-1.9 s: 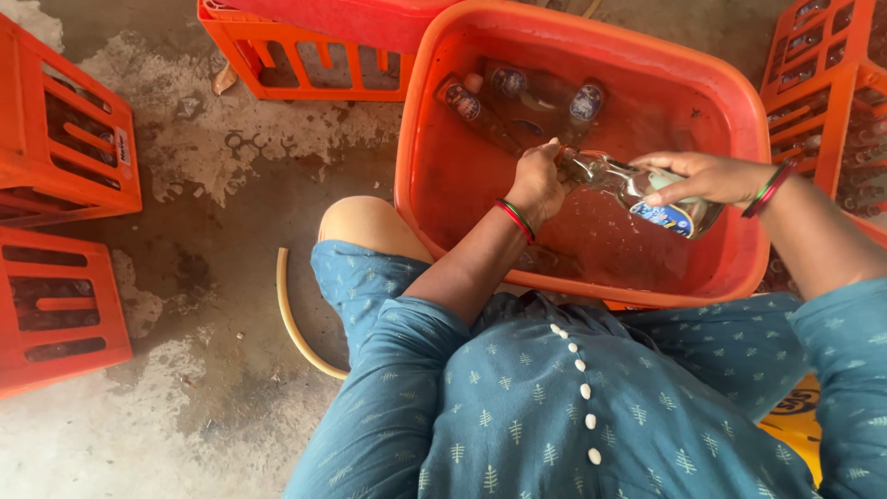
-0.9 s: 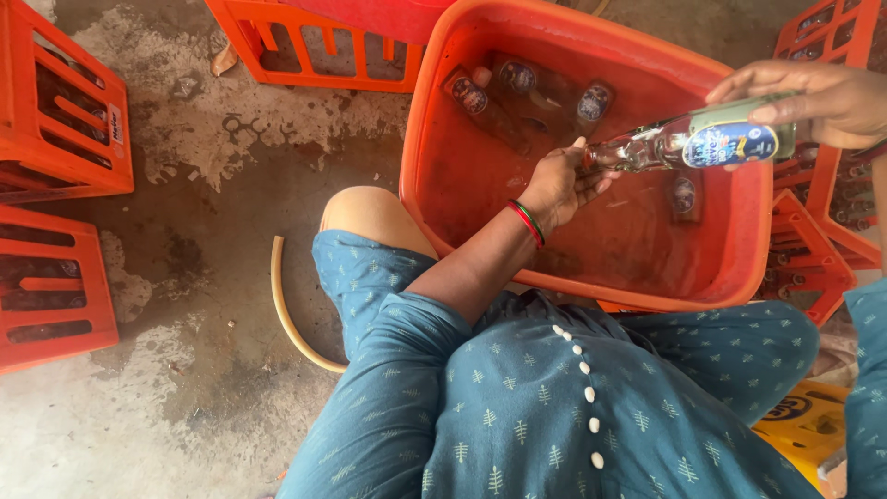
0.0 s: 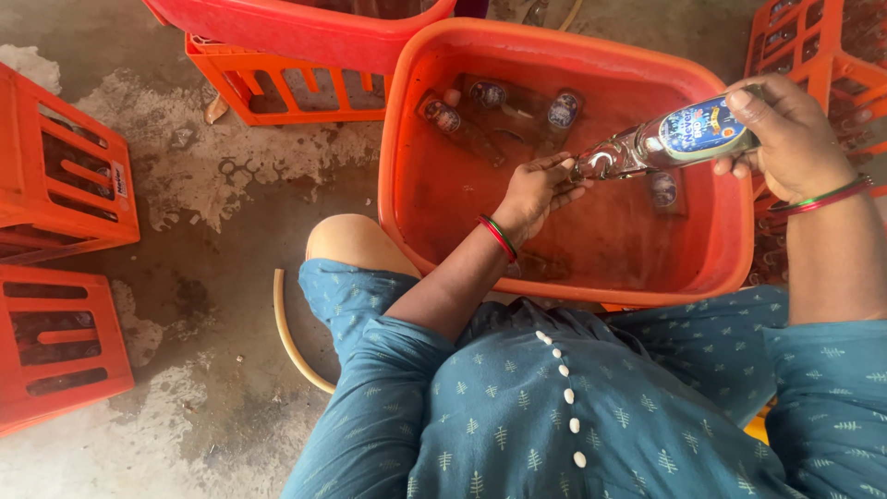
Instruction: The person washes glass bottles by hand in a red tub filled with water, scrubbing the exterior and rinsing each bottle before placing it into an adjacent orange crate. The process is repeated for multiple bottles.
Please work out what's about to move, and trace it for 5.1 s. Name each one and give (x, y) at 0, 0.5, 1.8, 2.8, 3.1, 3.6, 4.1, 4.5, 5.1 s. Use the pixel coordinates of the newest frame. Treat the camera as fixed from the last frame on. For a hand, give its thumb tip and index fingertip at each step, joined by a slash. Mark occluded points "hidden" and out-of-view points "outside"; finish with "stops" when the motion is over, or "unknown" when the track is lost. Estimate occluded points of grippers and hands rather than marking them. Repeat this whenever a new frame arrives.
glass soda bottle with blue label: (668, 141) (648, 154) (653, 149) (666, 180) (672, 184) (678, 186) (836, 212) (825, 277) (731, 263)
left hand: (567, 159)/(575, 156) (579, 143)/(570, 110) (624, 216)/(629, 134) (609, 209)/(603, 142) (612, 211)/(605, 149) (611, 217)/(605, 152) (549, 216)/(548, 192) (508, 220)/(505, 199) (508, 228)/(503, 204)
right hand: (740, 94)/(728, 100) (714, 141)/(675, 152) (744, 138)/(739, 122) (717, 187)/(718, 155) (738, 190)/(734, 162) (771, 177)/(751, 169) outside (852, 273)/(867, 284) (720, 266)/(735, 260)

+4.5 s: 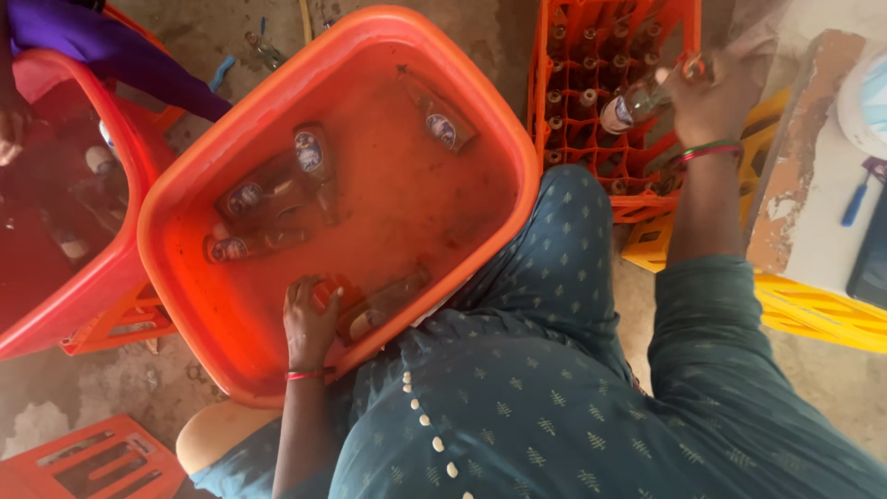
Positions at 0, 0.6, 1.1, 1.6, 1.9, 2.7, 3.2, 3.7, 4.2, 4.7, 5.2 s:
glass soda bottle with blue label: (646, 97) (600, 112) (595, 111) (575, 163) hidden hidden hidden hidden hidden hidden hidden
glass soda bottle with blue label: (316, 169) (316, 169) (316, 169) (322, 171) (321, 206) (366, 189) (372, 184) (369, 168) (358, 173) stops
left hand: (338, 293)/(321, 280) (343, 300)/(325, 283) (340, 213)/(311, 201) (346, 203)/(321, 195) (322, 195)/(309, 187) (308, 203)/(305, 196) (306, 210)/(308, 206) (292, 191)/(294, 185) (284, 196)/(288, 192) (281, 189)/(286, 186) (276, 186)/(278, 180)
right hand: (665, 74)/(685, 74) (589, 128)/(601, 108) (588, 120)/(591, 105) (593, 121)/(594, 108) (450, 160)/(446, 146) (398, 160)/(393, 164) (390, 136)/(389, 148) (399, 123)/(384, 144) (385, 145)/(374, 157) (385, 135)/(374, 156) (390, 134)/(379, 143)

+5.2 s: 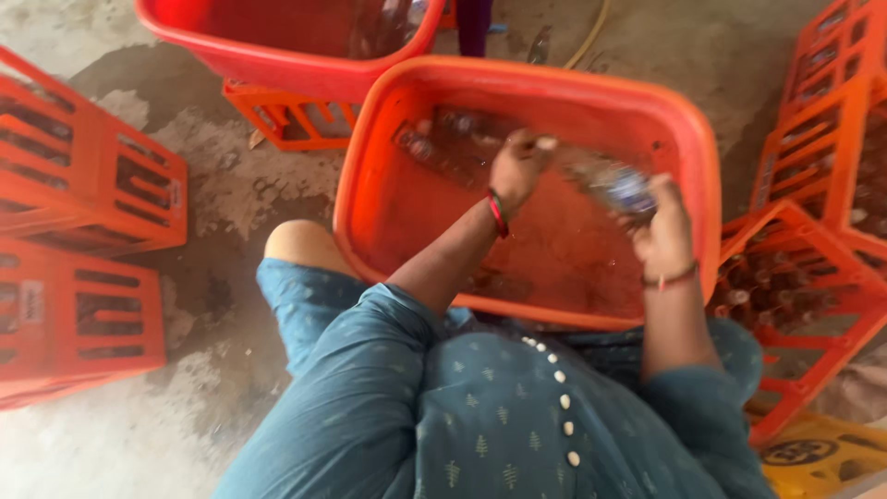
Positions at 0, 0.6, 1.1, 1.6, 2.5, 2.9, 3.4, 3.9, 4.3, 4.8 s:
glass soda bottle with blue label: (601, 177) (603, 171) (564, 174) (542, 201) (554, 199) (555, 202) (557, 202) (564, 199) (567, 200) (574, 200)
left hand: (541, 137)/(540, 135) (543, 153)/(545, 140) (502, 145)/(499, 144) (488, 162)/(498, 151) (506, 168)/(519, 181) (501, 170)/(510, 191) (497, 174)/(508, 195) (513, 190)/(524, 205) (517, 192)/(530, 206) (519, 192)/(535, 211)
right hand: (654, 178)/(635, 176) (675, 174)/(639, 182) (616, 174)/(608, 171) (548, 249)/(569, 195) (555, 234)/(566, 188) (559, 232)/(574, 191) (566, 232)/(604, 178) (585, 212)/(612, 170) (586, 205)/(610, 170) (608, 193)/(626, 176)

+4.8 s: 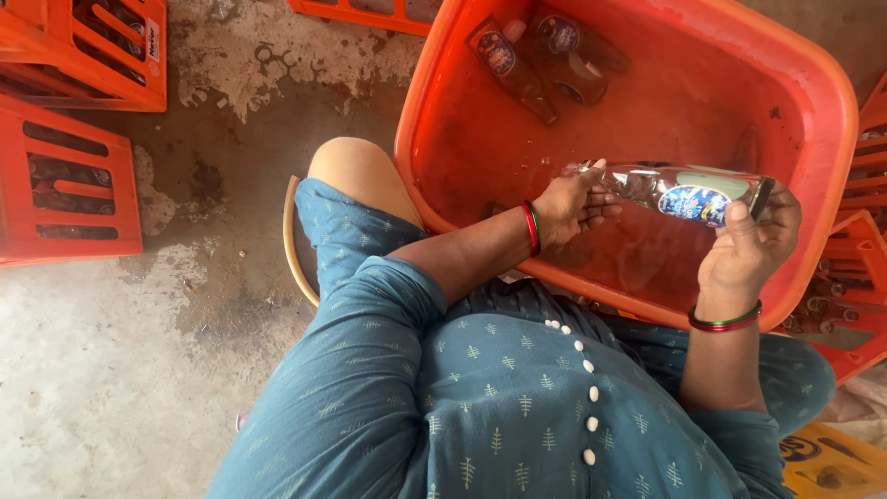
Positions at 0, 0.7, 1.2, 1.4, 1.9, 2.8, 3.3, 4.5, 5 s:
glass soda bottle with blue label: (676, 193) (617, 200) (618, 193) (606, 189) (602, 197) (632, 185) (681, 187) (670, 174) (678, 171)
left hand: (602, 161)/(612, 186) (582, 164)/(586, 157) (579, 175)/(582, 153) (574, 172)/(574, 151) (578, 167)/(577, 148) (585, 148)/(591, 144) (609, 136)/(611, 154) (599, 106)/(606, 127) (600, 112)/(606, 133)
right hand: (738, 206)/(764, 186) (632, 242)/(648, 190) (628, 237)/(634, 203) (627, 239)/(633, 203) (626, 235)/(632, 203) (640, 235)/(649, 202) (704, 232)/(732, 185) (710, 218)/(723, 174) (728, 207)/(732, 169)

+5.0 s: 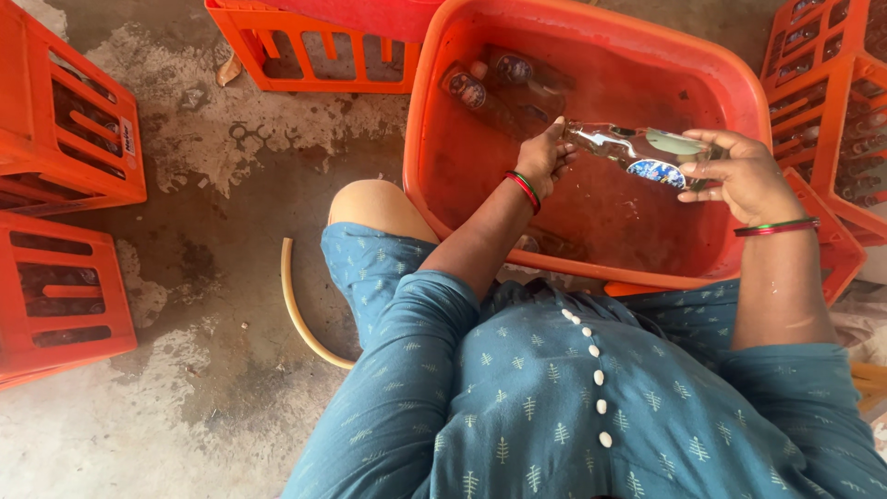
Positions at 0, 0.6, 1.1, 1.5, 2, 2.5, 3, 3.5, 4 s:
glass soda bottle with blue label: (639, 151) (648, 147) (626, 168) (595, 181) (595, 181) (594, 180) (596, 171) (612, 174) (625, 169)
left hand: (560, 120)/(568, 137) (565, 124)/(574, 142) (569, 131)/(571, 129) (556, 160)/(552, 142) (560, 160)/(555, 144) (557, 158)/(555, 144) (556, 135)/(549, 131) (547, 131)/(529, 139) (556, 128)/(526, 136)
right hand: (689, 166)/(682, 138) (717, 127)/(702, 137) (669, 182)/(658, 175) (608, 221)/(618, 183) (610, 221)/(616, 179) (602, 226)/(615, 182) (606, 218)/(605, 176) (647, 198)/(640, 167) (666, 184)/(653, 157)

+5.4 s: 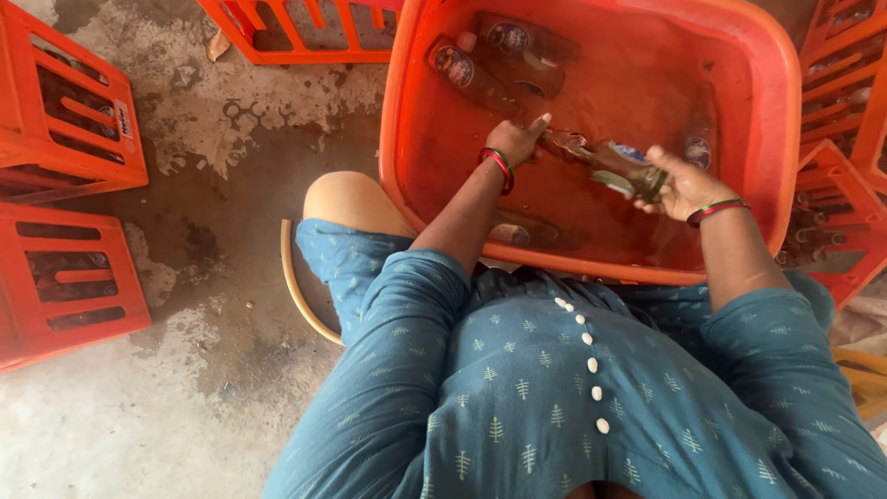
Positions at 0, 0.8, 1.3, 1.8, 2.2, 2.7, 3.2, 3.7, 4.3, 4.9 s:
glass soda bottle with blue label: (606, 164) (578, 150) (579, 148) (572, 145) (642, 118) (670, 123) (675, 112) (673, 105) (688, 116) (668, 125)
left hand: (547, 117)/(540, 144) (536, 130)/(530, 116) (538, 124)/(532, 118) (530, 113)/(518, 108) (631, 86)/(628, 75) (606, 62)/(597, 50) (622, 85)/(626, 68) (627, 65)/(622, 52) (578, 100)/(587, 98) (561, 117)/(566, 123)
right hand: (655, 148)/(630, 175) (593, 189)/(599, 155) (591, 189)/(597, 155) (589, 187)/(592, 150) (706, 130)/(686, 127) (707, 127)/(683, 119) (725, 101)/(680, 113) (752, 112)/(740, 103) (804, 120)/(812, 98) (764, 123)/(766, 104)

